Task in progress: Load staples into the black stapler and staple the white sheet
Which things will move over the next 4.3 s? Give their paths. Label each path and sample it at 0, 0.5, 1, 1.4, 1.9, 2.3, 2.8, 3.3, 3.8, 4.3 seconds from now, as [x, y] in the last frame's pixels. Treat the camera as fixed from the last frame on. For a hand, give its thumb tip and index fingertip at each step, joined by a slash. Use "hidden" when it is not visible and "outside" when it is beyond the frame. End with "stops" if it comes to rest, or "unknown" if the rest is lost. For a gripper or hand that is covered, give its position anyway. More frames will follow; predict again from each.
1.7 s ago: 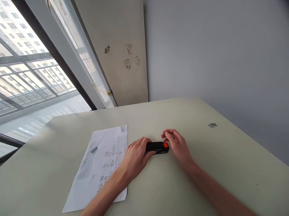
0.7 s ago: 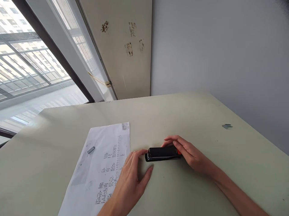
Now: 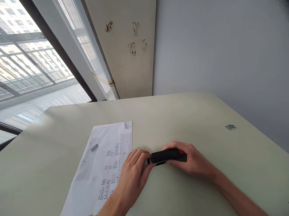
black stapler with orange button: [168, 156] [174, 152] [173, 151] [173, 152] [173, 151] [173, 151] [173, 151] [173, 151] [173, 152] [173, 157]
silver strip of staples: [94, 148] [94, 148] [94, 148] [93, 148] [128, 152] [147, 155] [149, 155] [148, 156] [151, 155] [152, 162]
left hand: [153, 162]/[153, 161] [143, 159]/[145, 153] [100, 146]/[93, 141] [98, 147]/[96, 147] [126, 155]/[127, 144] [144, 158]/[149, 148] [147, 159]/[151, 149] [142, 159]/[144, 153] [145, 159]/[147, 159] [149, 164]/[145, 162]
right hand: [167, 161]/[165, 155] [172, 157]/[172, 150] [172, 157]/[171, 151] [172, 157]/[171, 151] [172, 156]/[171, 151] [171, 157]/[170, 150] [172, 157]/[171, 150] [171, 157]/[170, 150] [171, 158]/[170, 151] [171, 164]/[169, 156]

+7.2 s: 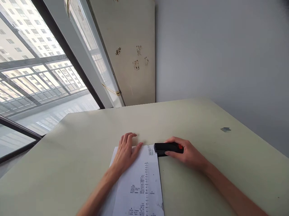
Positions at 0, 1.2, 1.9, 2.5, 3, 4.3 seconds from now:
black stapler with orange button: [169, 148] [167, 151] [165, 153] [166, 153] [166, 155] [169, 147]
white printed paper sheet: [136, 185] [146, 187] [146, 187] [146, 187] [146, 187] [144, 189]
left hand: [140, 145]/[139, 139] [148, 161]/[149, 149] [147, 161]/[149, 150] [148, 162]/[149, 151] [148, 162]/[149, 150] [143, 157]/[143, 154]
right hand: [166, 152]/[165, 148] [150, 134]/[152, 131] [148, 136]/[151, 134] [148, 136]/[151, 134] [148, 137]/[152, 136] [163, 136]/[159, 134]

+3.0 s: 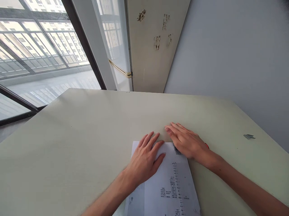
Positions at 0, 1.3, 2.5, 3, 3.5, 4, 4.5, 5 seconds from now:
black stapler with orange button: [180, 149] [192, 144] [192, 144] [192, 144] [192, 142] [172, 137] [166, 138] [168, 138]
white printed paper sheet: [161, 182] [162, 184] [168, 197] [210, 197] [243, 189] [226, 163] [224, 143] [232, 145]
left hand: [165, 155]/[166, 143] [160, 150]/[159, 146] [148, 144]/[152, 144] [172, 140]/[176, 139] [199, 145]/[197, 135] [176, 139]/[172, 133] [160, 143]/[158, 131] [159, 143]/[157, 131]
right hand: [167, 129]/[166, 127] [195, 132]/[183, 128] [196, 189]/[194, 177] [256, 188]/[256, 177] [264, 169]/[259, 158] [220, 151]/[216, 136] [221, 135]/[216, 125] [188, 132]/[179, 128]

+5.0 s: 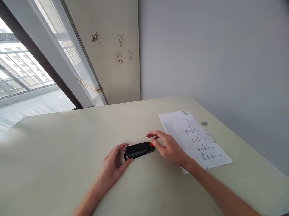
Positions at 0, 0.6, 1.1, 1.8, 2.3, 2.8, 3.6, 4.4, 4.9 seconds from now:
black stapler with orange button: [140, 150] [139, 151] [139, 151] [139, 152] [135, 161] [136, 155] [141, 147] stops
silver strip of staples: hidden hidden hidden [119, 159] [118, 161] [117, 162] [129, 174] [172, 131] [172, 132]
left hand: [130, 158]/[128, 146] [116, 147]/[119, 144] [115, 146]/[119, 145] [105, 145]/[117, 147] [107, 144]/[118, 143] [114, 148]/[119, 146] [122, 151]/[137, 151] [116, 153]/[121, 156] [129, 157]/[121, 145]
right hand: [152, 139]/[146, 137] [152, 142]/[144, 144] [152, 141]/[144, 144] [146, 149]/[143, 145] [138, 159]/[140, 161] [142, 155]/[141, 150] [141, 168]/[138, 163] [172, 131]/[175, 131] [154, 144]/[153, 145]

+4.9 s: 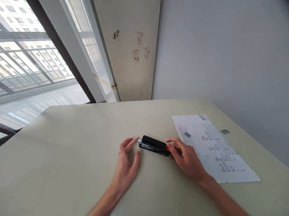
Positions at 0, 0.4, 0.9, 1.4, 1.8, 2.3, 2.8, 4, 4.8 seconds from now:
black stapler with orange button: [155, 146] [148, 149] [120, 127] [111, 118] stops
white printed paper sheet: [209, 147] [209, 147] [209, 147] [209, 147] [209, 147] [209, 147] [209, 147] [209, 147] [173, 162]
silver strip of staples: [187, 134] [187, 134] [187, 134] [187, 134] [187, 134] [187, 134] [187, 134] [187, 134] [152, 147]
left hand: [142, 153]/[135, 141] [145, 157]/[137, 141] [118, 132]/[110, 127] [109, 124]/[97, 117] [131, 148]/[131, 148] [137, 153]/[138, 154] [137, 152]/[138, 153] [137, 152]/[138, 153] [149, 162]/[147, 141]
right hand: [169, 144]/[166, 145] [165, 150]/[161, 146] [165, 150]/[160, 144] [164, 150]/[160, 145] [164, 152]/[160, 155] [163, 153]/[160, 156] [163, 152]/[161, 156] [176, 139]/[173, 141] [170, 146]/[165, 152]

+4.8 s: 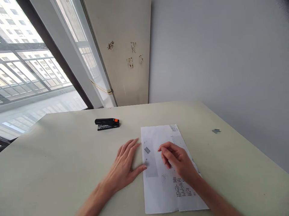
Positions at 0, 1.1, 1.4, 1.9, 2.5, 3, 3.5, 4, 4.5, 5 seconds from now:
black stapler with orange button: [107, 124] [107, 124] [107, 124] [107, 124] [108, 124] [140, 130] [166, 151] [163, 152] [161, 152] [160, 153]
white printed paper sheet: [168, 164] [105, 174] [104, 172] stops
silver strip of staples: [147, 150] [85, 164] stops
left hand: [145, 165]/[142, 145] [73, 182]/[79, 161] [70, 154]/[73, 148] [86, 130]/[86, 128] [107, 123]/[103, 121] [137, 133]/[133, 129] [164, 153]/[160, 151] [149, 160]/[149, 149] [148, 159]/[148, 151] [148, 160]/[148, 152]
right hand: [162, 147]/[159, 154] [166, 142]/[163, 146] [164, 142]/[162, 147] [163, 144]/[161, 150] [163, 144]/[160, 151] [171, 137]/[167, 141] [176, 133]/[172, 138] [173, 135]/[171, 141] [172, 137]/[168, 141] [173, 139]/[168, 142]

